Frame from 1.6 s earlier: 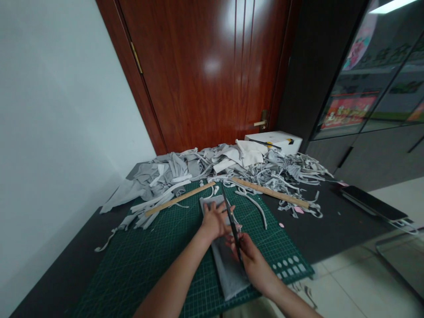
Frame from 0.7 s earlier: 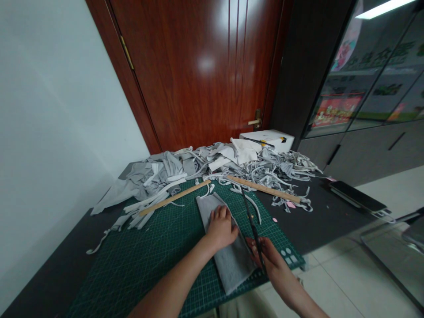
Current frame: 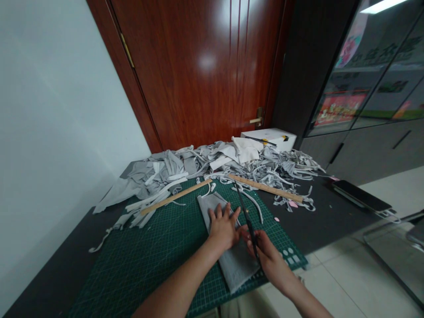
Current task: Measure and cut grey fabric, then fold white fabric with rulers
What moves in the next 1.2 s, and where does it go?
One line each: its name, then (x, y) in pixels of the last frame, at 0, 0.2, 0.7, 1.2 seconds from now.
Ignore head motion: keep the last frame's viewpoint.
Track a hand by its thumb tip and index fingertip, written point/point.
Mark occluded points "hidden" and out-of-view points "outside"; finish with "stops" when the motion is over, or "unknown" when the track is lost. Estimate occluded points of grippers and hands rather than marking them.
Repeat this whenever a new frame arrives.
large black scissors: (250, 226) (256, 227) (259, 226) (260, 228)
left hand: (243, 227)/(239, 209) (237, 217)/(234, 206) (235, 230)/(243, 227) (239, 240)/(245, 232)
right hand: (249, 241)/(247, 239) (257, 241)/(254, 239) (259, 241)/(256, 239) (260, 243)/(258, 241)

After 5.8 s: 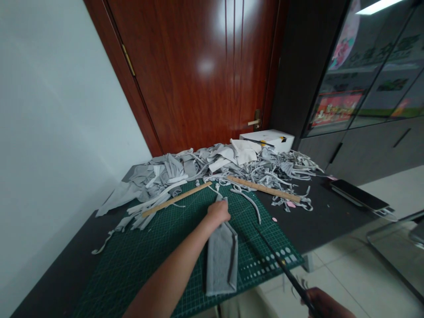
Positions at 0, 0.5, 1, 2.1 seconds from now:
folded grey fabric piece: (222, 250) (234, 228) (233, 228) (231, 251)
left hand: (224, 215)/(226, 207) (223, 253)/(235, 246) (260, 265)/(258, 247) (225, 309)/(231, 289)

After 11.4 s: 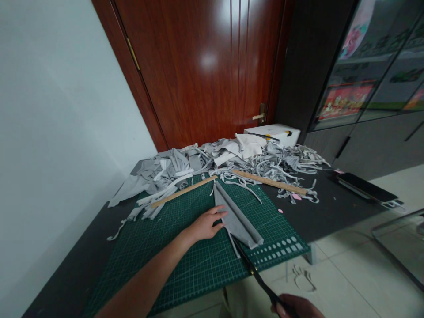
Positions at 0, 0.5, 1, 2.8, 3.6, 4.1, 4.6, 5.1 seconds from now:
large black scissors: hidden hidden (256, 270) hidden (255, 263) (252, 257) stops

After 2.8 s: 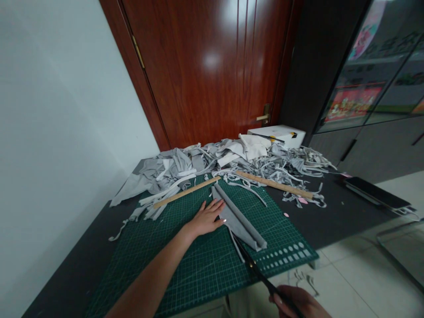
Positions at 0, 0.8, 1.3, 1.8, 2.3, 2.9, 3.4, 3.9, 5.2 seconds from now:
large black scissors: hidden (262, 269) (259, 262) (259, 263) (258, 262) (257, 258) (253, 256) (250, 255) (249, 253)

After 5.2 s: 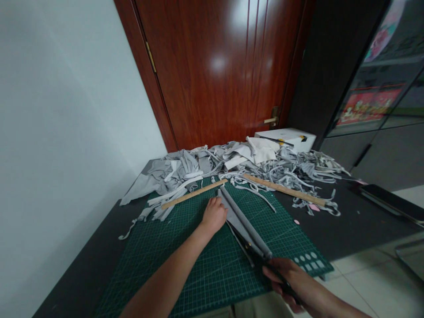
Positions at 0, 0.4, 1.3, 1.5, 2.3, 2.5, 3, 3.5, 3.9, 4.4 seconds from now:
large black scissors: (258, 260) (259, 258) (254, 255) (253, 254) (250, 251) (249, 250) (248, 249) (244, 246) stops
folded grey fabric piece: (242, 222) (242, 221) (240, 221) (240, 221) (239, 220) (239, 220) (237, 219) (235, 217) stops
left hand: (228, 208)/(226, 209) (221, 214)/(229, 212) (220, 220)/(227, 208) (220, 220)/(227, 208) (220, 220)/(227, 208) (220, 217)/(226, 208) (217, 216)/(224, 208) (213, 218)/(221, 204) (213, 221)/(221, 214) (213, 222)/(221, 213)
right hand: (259, 266)/(272, 279) (259, 265)/(271, 276) (258, 260)/(266, 267) (256, 258)/(266, 270) (252, 257)/(260, 269) (250, 258)/(258, 269) (248, 252)/(254, 262) (244, 247)/(249, 258) (244, 246)/(249, 257) (242, 244)/(249, 255)

